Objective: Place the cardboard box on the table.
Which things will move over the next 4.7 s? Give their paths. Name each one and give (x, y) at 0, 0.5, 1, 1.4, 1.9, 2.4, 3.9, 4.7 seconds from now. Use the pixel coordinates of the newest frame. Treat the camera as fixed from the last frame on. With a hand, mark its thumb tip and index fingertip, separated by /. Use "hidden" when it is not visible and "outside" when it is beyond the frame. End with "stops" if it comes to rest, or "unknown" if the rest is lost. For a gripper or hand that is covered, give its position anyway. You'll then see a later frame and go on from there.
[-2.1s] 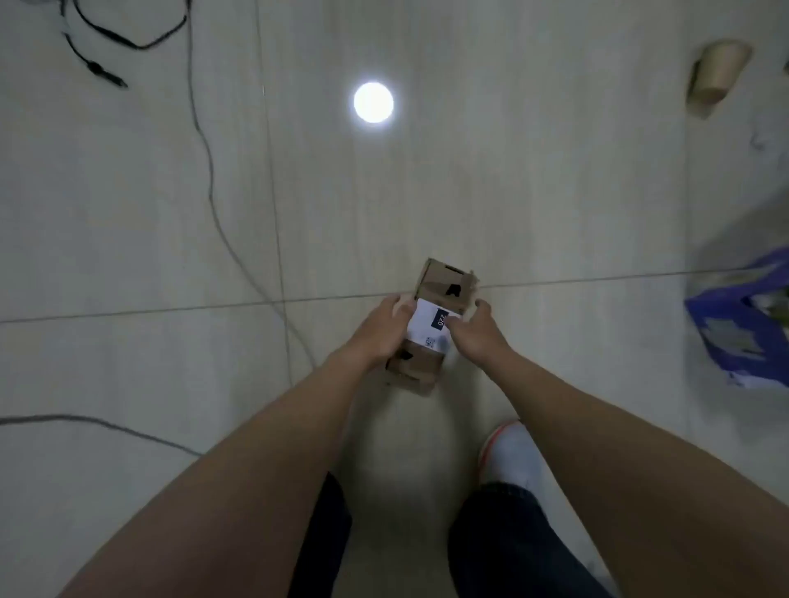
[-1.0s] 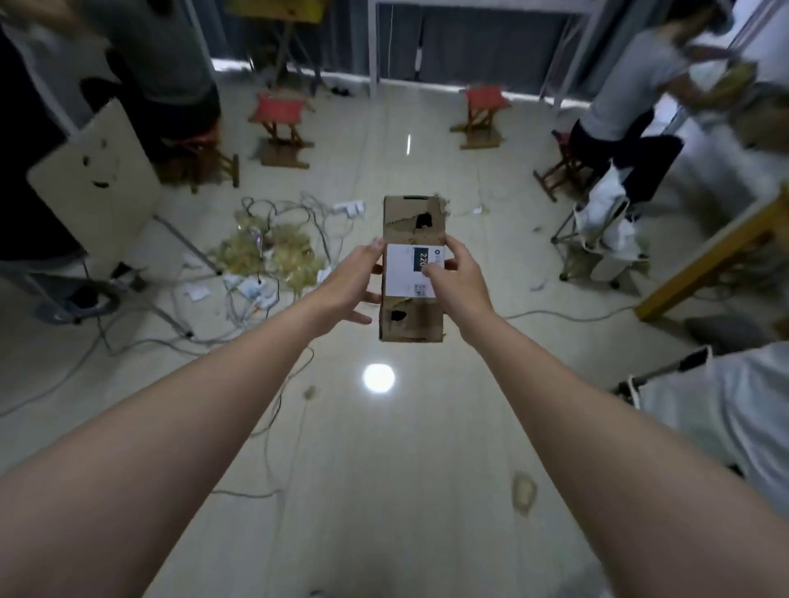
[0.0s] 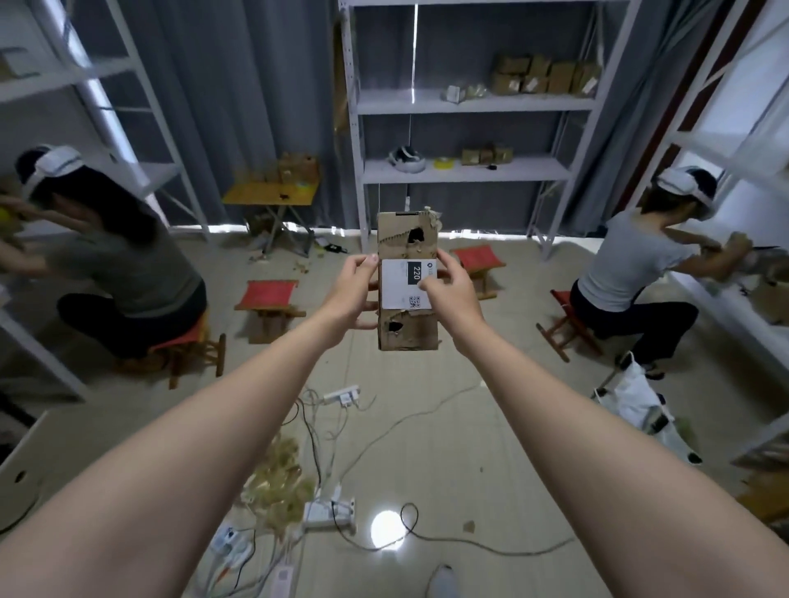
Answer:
long cardboard box with white 220 label: (408, 281) (410, 177) (370, 136) (336, 109) (297, 96) (270, 89) (267, 167) (264, 167)
left hand: (375, 255)/(380, 265) (386, 159)/(389, 170) (353, 124)/(356, 134) (319, 98)/(322, 107) (283, 83)/(285, 92) (258, 77)/(260, 86) (264, 165)/(262, 166) (263, 165)/(258, 163)
right hand: (424, 280)/(435, 248) (420, 181)/(423, 164) (379, 141)/(376, 130) (344, 111)/(341, 104) (304, 95)/(300, 91) (278, 88)/(274, 83) (275, 168)/(274, 166) (264, 156)/(273, 159)

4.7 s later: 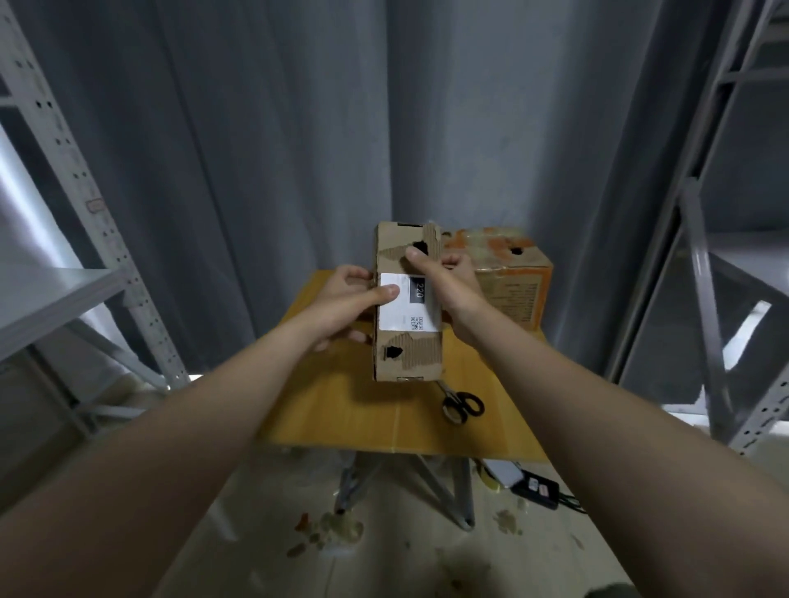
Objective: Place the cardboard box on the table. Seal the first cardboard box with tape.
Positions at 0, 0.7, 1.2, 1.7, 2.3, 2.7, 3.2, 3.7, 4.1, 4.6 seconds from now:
long cardboard box with white 220 label: (408, 302) (403, 323) (366, 280) (370, 293) (362, 333) (364, 342) (374, 353) (365, 354) stops
yellowish roll of packing tape: (521, 354) (521, 354) (521, 354) (521, 354) (521, 354) (521, 354) (521, 354) (481, 306) (426, 304) (420, 326)
left hand: (399, 289)/(372, 276) (392, 309)/(368, 293) (350, 265)/(337, 271) (362, 278)/(346, 285) (355, 314)/(330, 314) (331, 310)/(327, 331) (339, 329)/(327, 349) (429, 330)/(434, 327) (442, 323)/(440, 318) (430, 344)/(429, 339)
right hand: (406, 252)/(432, 260) (404, 273)/(426, 276) (374, 304)/(391, 273) (366, 333)/(384, 302) (374, 362)/(379, 334) (389, 348)/(382, 328) (462, 325)/(463, 320) (473, 309)/(485, 273) (434, 281)/(439, 261) (426, 288)/(423, 293)

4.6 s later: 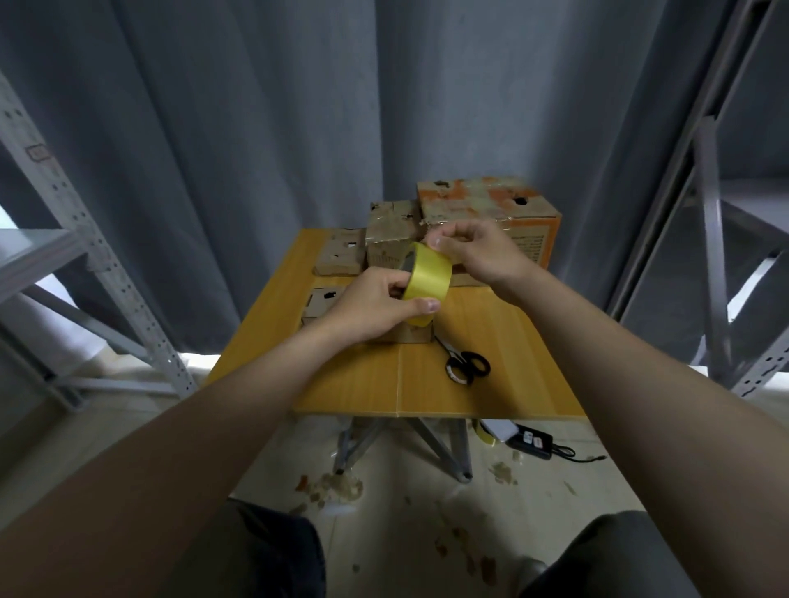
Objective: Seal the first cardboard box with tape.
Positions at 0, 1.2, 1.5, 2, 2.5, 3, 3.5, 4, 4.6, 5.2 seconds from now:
yellowish roll of packing tape: (425, 282) (388, 313) (377, 330) (392, 375) (389, 395) (378, 418) (384, 419) stops
black-handled scissors: (460, 359) (460, 359) (460, 359) (460, 359) (460, 359) (460, 359) (460, 359) (460, 359) (460, 359) (479, 389)
left hand: (437, 301)/(435, 296) (419, 284)/(405, 307) (400, 289)/(395, 315) (405, 323)/(412, 369) (405, 348)/(408, 376) (390, 366)/(399, 389) (395, 370)/(401, 388) (398, 379)/(403, 395) (388, 380)/(391, 384) (395, 375)/(397, 380)
right hand: (430, 240)/(426, 246) (429, 271)/(433, 259) (416, 265)/(418, 268) (413, 260)/(415, 266) (391, 294)/(394, 297) (380, 293)/(383, 298) (382, 308)/(384, 306) (381, 330)/(380, 323) (404, 330)/(418, 311) (499, 396)/(501, 375)

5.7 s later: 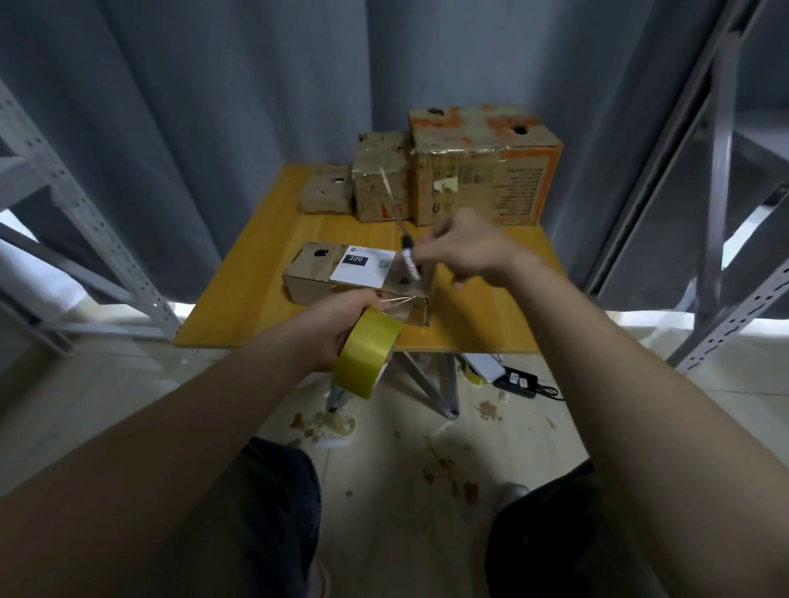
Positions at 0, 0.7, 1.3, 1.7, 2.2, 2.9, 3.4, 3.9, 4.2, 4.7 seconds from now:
yellowish roll of packing tape: (367, 354) (360, 378) (363, 369) (362, 375) (367, 376) (365, 375) (369, 393) (374, 407) (382, 395) (343, 393)
black-handled scissors: (404, 240) (354, 236) (440, 320) (452, 343) (433, 338) (432, 342) (431, 346) (459, 263) (479, 287) (476, 287)
left hand: (383, 311)/(391, 313) (379, 330)/(380, 357) (384, 325)/(390, 343) (380, 328)/(388, 347) (388, 332)/(393, 350) (385, 332)/(392, 344) (394, 349)/(398, 368) (408, 356)/(411, 375) (418, 347)/(420, 367) (382, 344)/(384, 364)
right hand: (407, 259)/(419, 266) (345, 252)/(364, 251) (434, 330)/(446, 341) (449, 347)/(467, 360) (422, 345)/(445, 346) (412, 349)/(441, 350) (409, 353)/(441, 355) (427, 262)/(436, 266) (469, 303)/(495, 299) (353, 283)/(368, 263)

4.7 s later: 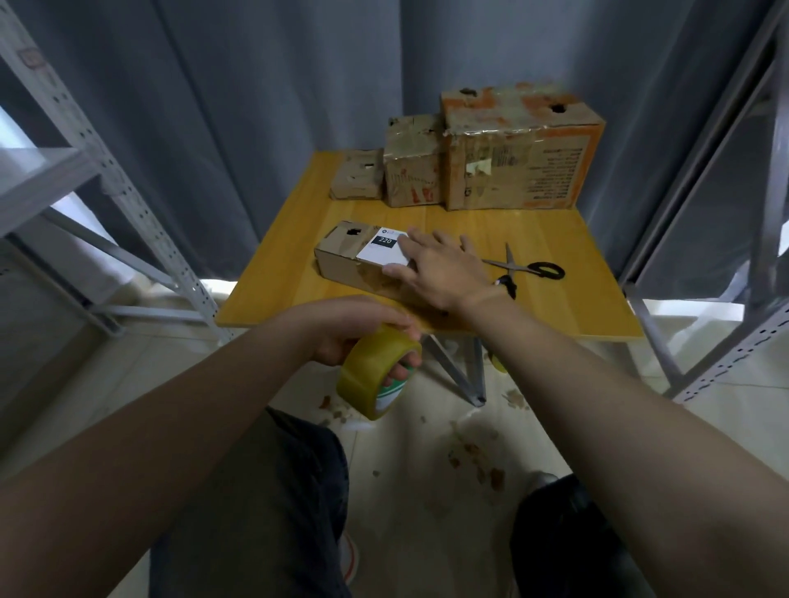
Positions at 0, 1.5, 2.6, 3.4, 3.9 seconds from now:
yellowish roll of packing tape: (377, 372) (428, 271) (433, 366) (425, 372) (425, 366)
left hand: (416, 326)/(417, 346) (448, 225)/(430, 206) (453, 307)/(455, 331) (442, 316)/(442, 340) (442, 315)/(444, 332)
right hand: (385, 266)/(400, 246) (441, 219)/(448, 225) (456, 181)/(463, 186) (439, 229)/(456, 236) (418, 235)/(431, 243)

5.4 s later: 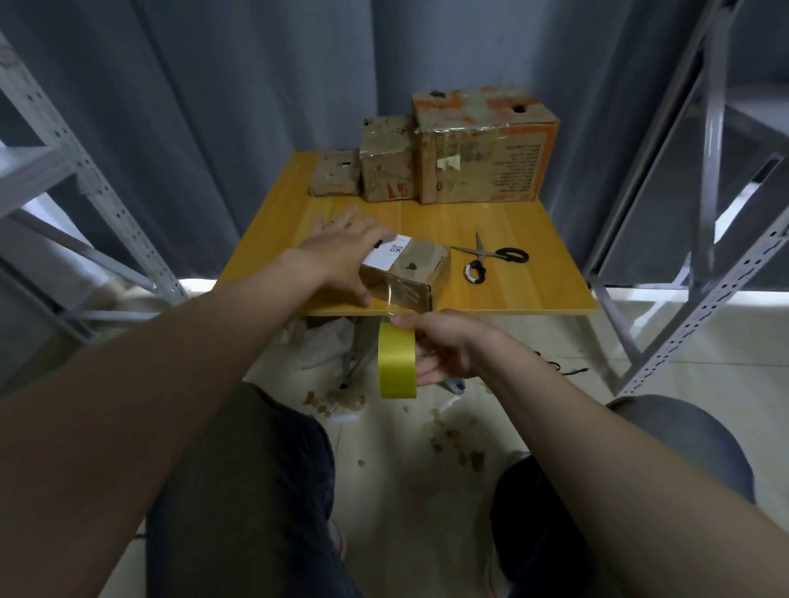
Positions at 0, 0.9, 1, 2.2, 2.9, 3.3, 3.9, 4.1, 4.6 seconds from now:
long cardboard box with white 220 label: (385, 265) (371, 278) (371, 274) (373, 253) (370, 261) (373, 260) (367, 260) stops
yellowish roll of packing tape: (398, 360) (415, 368) (414, 352) (417, 289) (412, 232) (411, 218) (411, 295) (411, 308) (418, 260)
left hand: (366, 309)/(389, 236) (367, 318)/(371, 261) (370, 310)/(372, 258) (384, 239)/(388, 214) (394, 248)/(392, 224) (394, 274)/(383, 231) (393, 273)/(382, 224) (390, 279)/(380, 225) (393, 239)/(381, 249)
right hand: (389, 323)/(401, 341) (409, 324)/(405, 345) (412, 309)/(404, 332) (410, 251)/(404, 270) (405, 195)/(400, 218) (405, 189)/(402, 220) (406, 254)/(393, 282) (404, 271)/(393, 296) (411, 238)/(398, 251)

